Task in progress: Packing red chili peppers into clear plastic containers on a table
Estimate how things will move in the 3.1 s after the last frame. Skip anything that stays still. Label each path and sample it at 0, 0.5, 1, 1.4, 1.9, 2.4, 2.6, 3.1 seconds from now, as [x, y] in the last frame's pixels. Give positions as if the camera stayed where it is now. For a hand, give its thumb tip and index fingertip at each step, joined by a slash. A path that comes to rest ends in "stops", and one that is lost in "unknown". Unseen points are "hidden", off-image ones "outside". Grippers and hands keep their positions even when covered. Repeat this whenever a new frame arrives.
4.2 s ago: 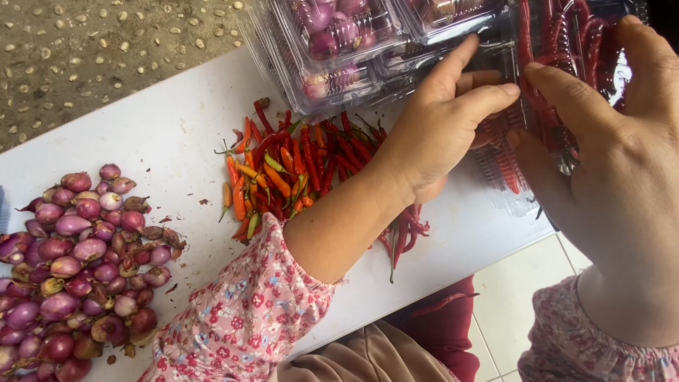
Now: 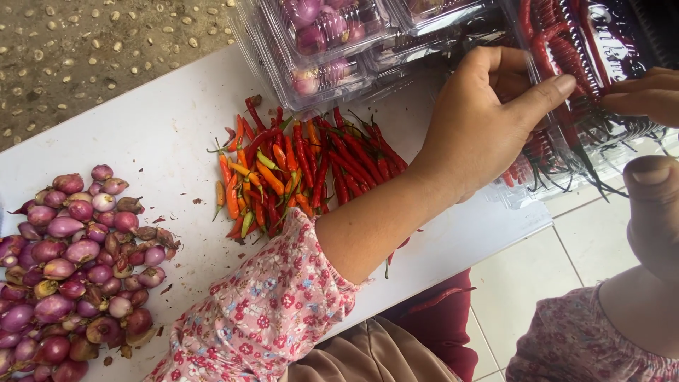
clear plastic container of red chilies: [584, 80] [603, 92] [556, 130] [553, 130] [543, 116] [557, 112] [560, 119] [577, 119]
left hand: [570, 81]/[535, 66] [553, 63]/[527, 86] [515, 103]/[528, 93] [476, 42]/[507, 67] [475, 107]/[468, 61] [499, 65]/[492, 61] [501, 69]/[497, 57] [521, 90]/[504, 70]

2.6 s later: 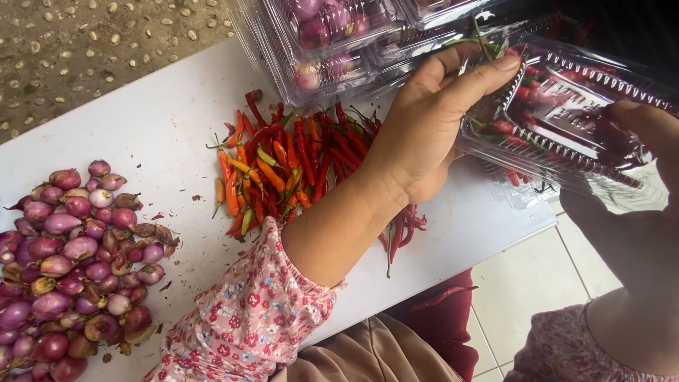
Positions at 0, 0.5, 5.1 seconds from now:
clear plastic container of red chilies: [568, 117] [585, 118] hidden
left hand: [509, 64]/[503, 52] [529, 87]/[510, 66] [200, 228]/[197, 206]
right hand: [578, 176]/[622, 110] [556, 198]/[611, 118] [368, 148]/[364, 105]

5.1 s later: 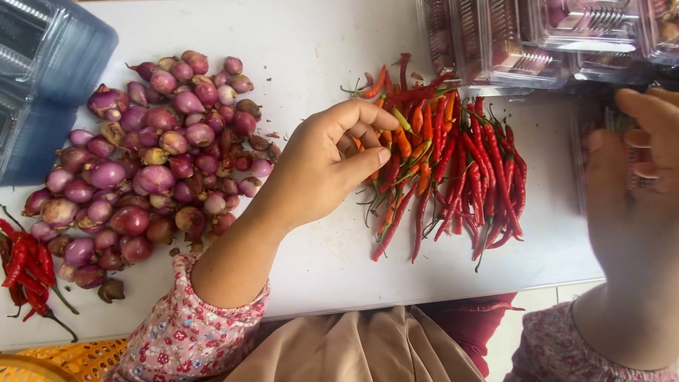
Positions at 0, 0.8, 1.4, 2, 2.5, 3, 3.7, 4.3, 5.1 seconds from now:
empty clear plastic clamshell container: [27, 74] [27, 74] [27, 74] [27, 74] [4, 51] outside outside outside [312, 116]
left hand: [384, 153]/[396, 131] [364, 148]/[360, 146] [326, 123]/[326, 108] [40, 53]/[4, 30] [30, 57]/[31, 43] outside [1, 56]/outside outside [182, 97]/[144, 30]
right hand: [590, 137]/[614, 98] [418, 157]/[412, 148] [341, 170]/[340, 154] [295, 186]/[293, 176] [115, 146]/[111, 134] [26, 64]/[10, 38] [33, 23]/[19, 15] [137, 31]/outside [390, 89]/[417, 27]

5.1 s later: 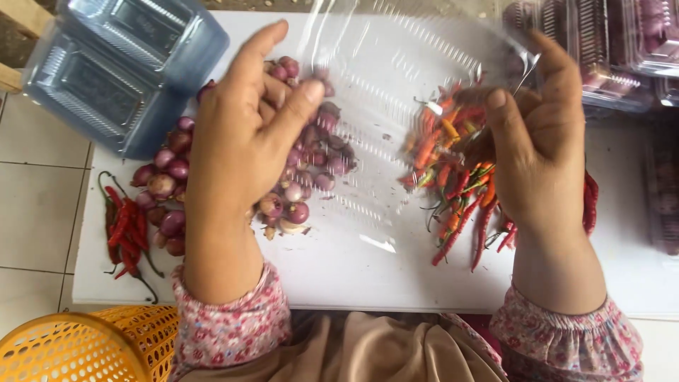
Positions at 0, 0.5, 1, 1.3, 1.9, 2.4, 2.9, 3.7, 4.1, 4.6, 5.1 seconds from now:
empty clear plastic clamshell container: [403, 117] [408, 199] [395, 228] [391, 230] [386, 234] [384, 233] [382, 235] [376, 236] stops
left hand: [313, 88]/[286, 31] [371, 183]/[330, 104] [360, 152]/[367, 134] [351, 160]/[360, 158] [347, 159]/[367, 157] [349, 160]/[367, 158] [347, 162]/[367, 148] [330, 125]/[337, 126] [327, 123]/[322, 111] [332, 128]/[328, 120] [319, 123]/[289, 148]
right hand: [491, 94]/[522, 40] [477, 193]/[519, 126] [463, 209]/[466, 182] [459, 195]/[469, 179] [540, 194]/[592, 165] [500, 203]/[556, 165] [540, 194]/[575, 170] [495, 179]/[498, 173] [426, 168]/[420, 159] [369, 176]/[366, 165] [295, 197]/[302, 194]

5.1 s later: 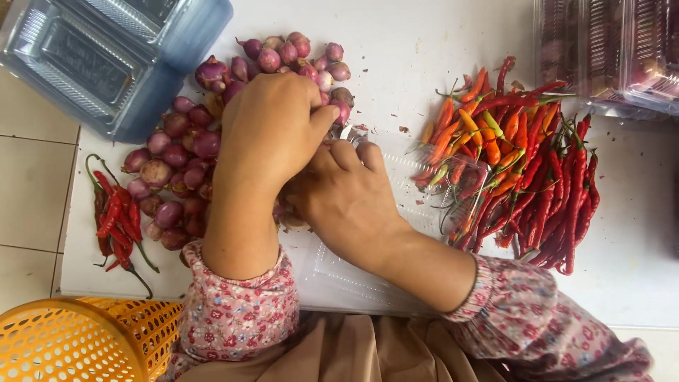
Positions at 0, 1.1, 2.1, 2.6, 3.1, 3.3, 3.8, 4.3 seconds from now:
small purple shallot: hidden hidden hidden hidden hidden [517, 174] outside outside
left hand: [333, 109]/[299, 136] [319, 76]/[337, 73] [335, 89]/[340, 85] [309, 81]/[325, 68] [413, 142]/[448, 91] [499, 199]/[551, 161] [674, 247]/outside outside
right hand: [303, 190]/[310, 187] [361, 148]/[365, 132] [385, 100]/[369, 108] [350, 77]/[342, 70] [431, 127]/[456, 111] [512, 184]/[550, 179] outside outside

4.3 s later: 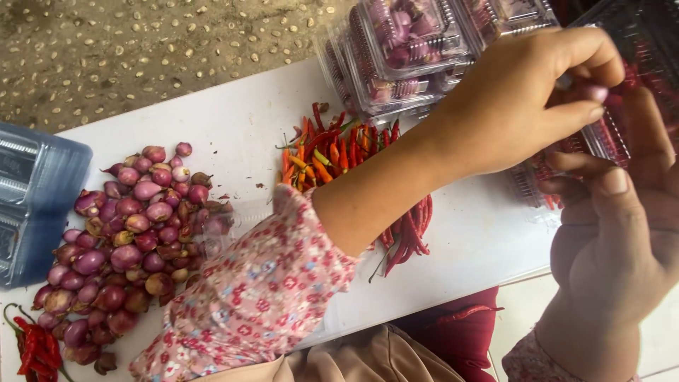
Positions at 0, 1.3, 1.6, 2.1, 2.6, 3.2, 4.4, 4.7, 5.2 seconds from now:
left hand: [594, 105]/[603, 95] outside [670, 98]/outside [672, 103]/outside [673, 78]/outside outside [338, 176]/[316, 177] [243, 214]/[247, 198] [238, 230]/[256, 218]
right hand: [608, 170]/[650, 102] outside outside outside outside outside [364, 212]/[361, 201] [317, 234]/[310, 215] [335, 202]/[328, 195]

